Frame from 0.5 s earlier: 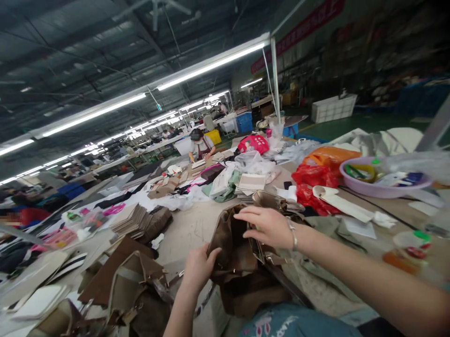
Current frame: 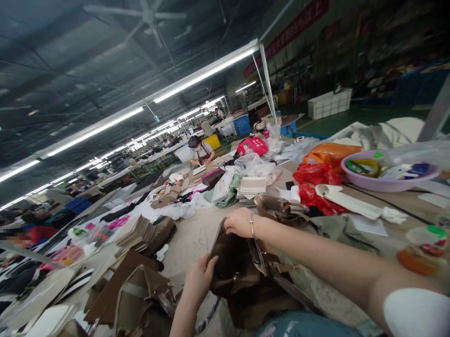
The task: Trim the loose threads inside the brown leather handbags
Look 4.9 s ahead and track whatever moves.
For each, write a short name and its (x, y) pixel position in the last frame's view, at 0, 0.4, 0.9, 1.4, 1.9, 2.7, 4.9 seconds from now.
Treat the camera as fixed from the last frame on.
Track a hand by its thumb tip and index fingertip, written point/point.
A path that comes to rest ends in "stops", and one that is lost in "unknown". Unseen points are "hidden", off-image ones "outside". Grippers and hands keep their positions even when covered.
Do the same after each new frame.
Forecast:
left hand: (215, 256)/(216, 266) (215, 256)/(215, 267) (215, 256)/(214, 268) (219, 266)/(216, 263) (221, 232)/(223, 235) (221, 233)/(221, 237) (214, 261)/(211, 278)
right hand: (227, 232)/(229, 230) (222, 227)/(227, 226) (222, 226)/(227, 225) (221, 226)/(225, 225) (224, 229)/(224, 221) (225, 220)/(229, 220) (252, 227)/(246, 221)

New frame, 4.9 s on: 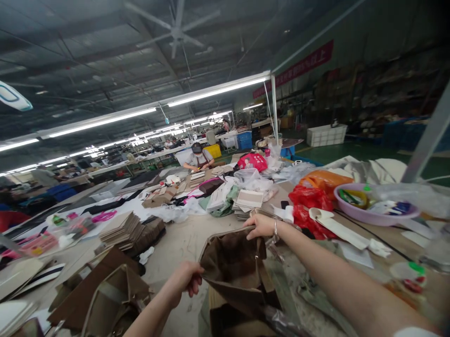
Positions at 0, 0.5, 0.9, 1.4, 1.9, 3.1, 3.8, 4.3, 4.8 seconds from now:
brown leather handbag: (238, 279) (253, 278) (245, 275) (245, 272) (246, 274) (246, 269) (236, 269) (239, 269) (226, 269)
left hand: (207, 268)/(202, 286) (235, 244)/(237, 235) (229, 238)/(230, 240) (226, 232)/(225, 236) (226, 232)/(225, 235) (225, 239)/(219, 225) (209, 240)/(209, 225) (226, 250)/(214, 224) (187, 241)/(195, 217)
right hand: (249, 239)/(243, 233) (252, 239)/(246, 229) (252, 238)/(244, 229) (248, 228)/(244, 226) (242, 230)/(241, 228) (231, 231)/(238, 232) (229, 227)/(236, 229) (230, 231)/(236, 232) (222, 233)/(229, 234)

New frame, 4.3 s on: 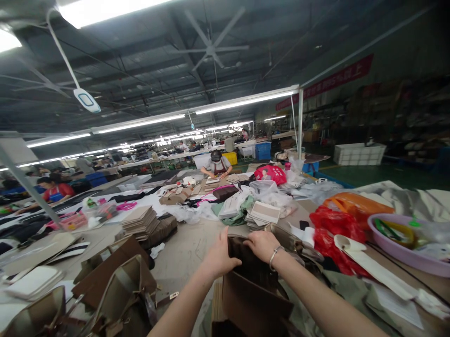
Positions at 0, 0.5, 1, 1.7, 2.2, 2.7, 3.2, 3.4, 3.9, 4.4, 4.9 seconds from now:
brown leather handbag: (252, 286) (238, 282) (233, 282) (234, 283) (239, 281) (241, 279) (242, 275) (240, 275) (233, 278) (232, 280) (235, 283)
left hand: (239, 262)/(229, 231) (202, 243)/(212, 220) (219, 243)/(224, 236) (219, 237)/(218, 238) (220, 235)/(219, 234) (221, 236)/(219, 234) (222, 236)/(220, 233) (221, 236)/(220, 234) (220, 247)/(217, 233) (218, 241)/(221, 239) (220, 239)/(224, 238)
right hand: (245, 242)/(251, 244) (237, 242)/(244, 245) (240, 251)/(247, 256) (240, 250)/(249, 256) (230, 246)/(236, 242) (228, 239)/(237, 245) (229, 236)/(237, 242) (225, 239)/(228, 236) (228, 233)/(233, 237) (227, 233)/(232, 236) (226, 236)/(229, 235)

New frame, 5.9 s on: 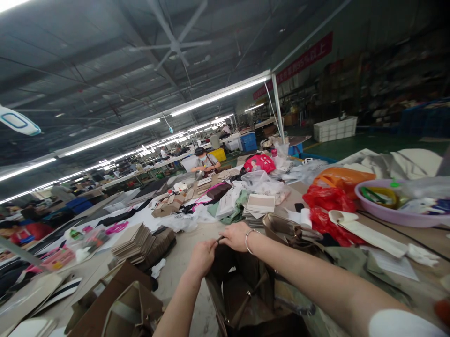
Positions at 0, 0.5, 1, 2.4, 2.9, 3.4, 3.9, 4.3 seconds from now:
left hand: (216, 244)/(221, 245) (214, 250)/(215, 246) (213, 252)/(212, 249) (212, 252)/(215, 254) stops

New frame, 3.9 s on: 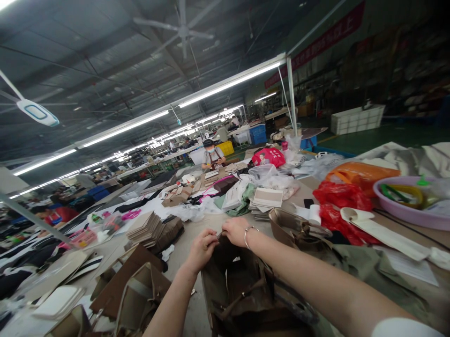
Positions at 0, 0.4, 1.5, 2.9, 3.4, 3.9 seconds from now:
left hand: (216, 242)/(220, 245) (215, 242)/(218, 244) (219, 245)/(217, 238) (216, 242)/(218, 243) (209, 241)/(210, 249) (215, 244)/(219, 239)
right hand: (223, 233)/(226, 234) (222, 234)/(225, 235) (220, 237)/(222, 236) (216, 240)/(221, 240) (216, 232)/(218, 238) (215, 231)/(222, 237)

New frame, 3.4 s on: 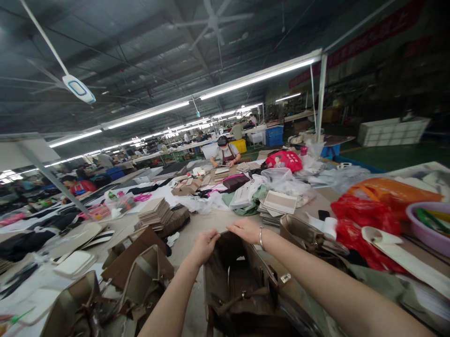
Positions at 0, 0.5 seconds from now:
left hand: (219, 235)/(219, 244) (225, 239)/(228, 235)

